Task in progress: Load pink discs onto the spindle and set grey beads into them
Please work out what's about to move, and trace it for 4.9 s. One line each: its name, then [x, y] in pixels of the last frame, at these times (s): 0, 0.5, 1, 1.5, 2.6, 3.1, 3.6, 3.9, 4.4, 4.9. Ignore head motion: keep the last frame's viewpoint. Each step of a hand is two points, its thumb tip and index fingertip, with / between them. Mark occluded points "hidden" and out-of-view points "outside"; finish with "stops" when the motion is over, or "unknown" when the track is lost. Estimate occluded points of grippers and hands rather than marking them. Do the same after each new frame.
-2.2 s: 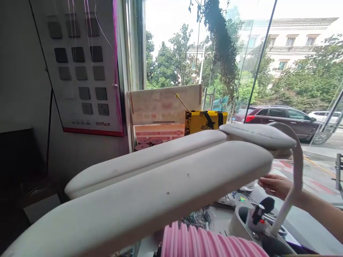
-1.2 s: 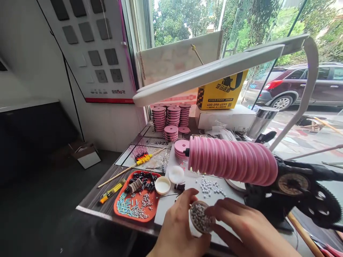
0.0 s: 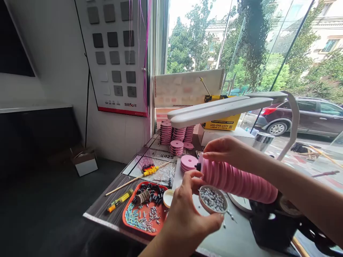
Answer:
small white cup of grey beads: [213, 201] [214, 201] [213, 203] [215, 198] [216, 200] [218, 199] [218, 198] [218, 198] [219, 199] [224, 201]
left hand: [220, 217]/[206, 179] [221, 216]/[208, 181] [221, 218]/[208, 183] [224, 213]/[209, 181] [227, 217]/[213, 183] [228, 214]/[213, 181] [225, 213]/[212, 181] [227, 214]/[213, 182] [227, 216]/[213, 183] [233, 217]/[218, 183]
right hand: [202, 156]/[207, 163] [200, 157]/[205, 162] [220, 199]/[216, 209] [217, 160]/[225, 166] [225, 194]/[219, 198] [227, 185]/[228, 196] [223, 161]/[223, 169] [223, 161]/[223, 170] [224, 172]/[217, 175] [227, 190]/[231, 203]

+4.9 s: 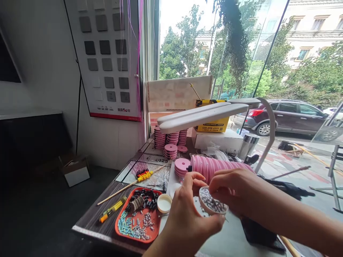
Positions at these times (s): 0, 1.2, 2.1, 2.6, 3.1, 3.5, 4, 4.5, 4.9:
right hand: [216, 190]/[219, 203] [218, 175]/[221, 176] [212, 163]/[218, 160] [212, 166]/[217, 165] [222, 197]/[219, 206] [220, 164]/[224, 168] [219, 165]/[227, 170] [219, 173]/[221, 177] [226, 197]/[222, 206]

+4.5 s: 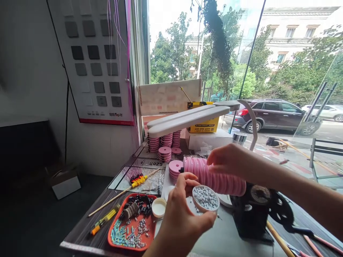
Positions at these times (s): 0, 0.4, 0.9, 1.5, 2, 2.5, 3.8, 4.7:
small white cup of grey beads: [205, 198] [206, 199] [208, 199] [209, 197] [209, 197] [208, 197] [223, 201] [232, 204]
left hand: [213, 212]/[200, 182] [214, 213]/[203, 185] [215, 213]/[204, 184] [215, 211]/[202, 182] [214, 211]/[201, 180] [214, 210]/[201, 180] [231, 217]/[216, 185] [240, 220]/[225, 187]
right hand: [209, 173]/[211, 176] [216, 196]/[212, 205] [215, 196]/[212, 204] [214, 165]/[221, 170] [215, 165]/[220, 170] [214, 167]/[218, 172] [224, 163]/[233, 170] [224, 167]/[230, 173]

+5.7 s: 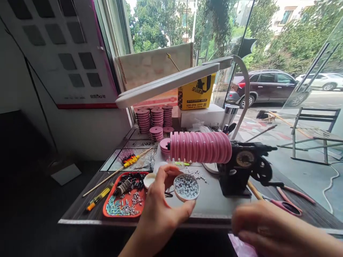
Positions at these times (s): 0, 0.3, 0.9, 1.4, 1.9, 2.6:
small white cup of grey beads: [186, 187] [167, 192] [158, 197] [166, 200] [184, 204] hidden
left hand: [192, 200]/[180, 174] [171, 199]/[160, 179] [163, 205]/[152, 184] [169, 211]/[161, 190] [191, 209]/[190, 194] [202, 178]/[208, 191]
right hand: [235, 224]/[235, 232] [202, 214]/[197, 218] [181, 214]/[177, 219] [190, 205]/[185, 214] [220, 156]/[226, 168] [218, 167]/[219, 173]

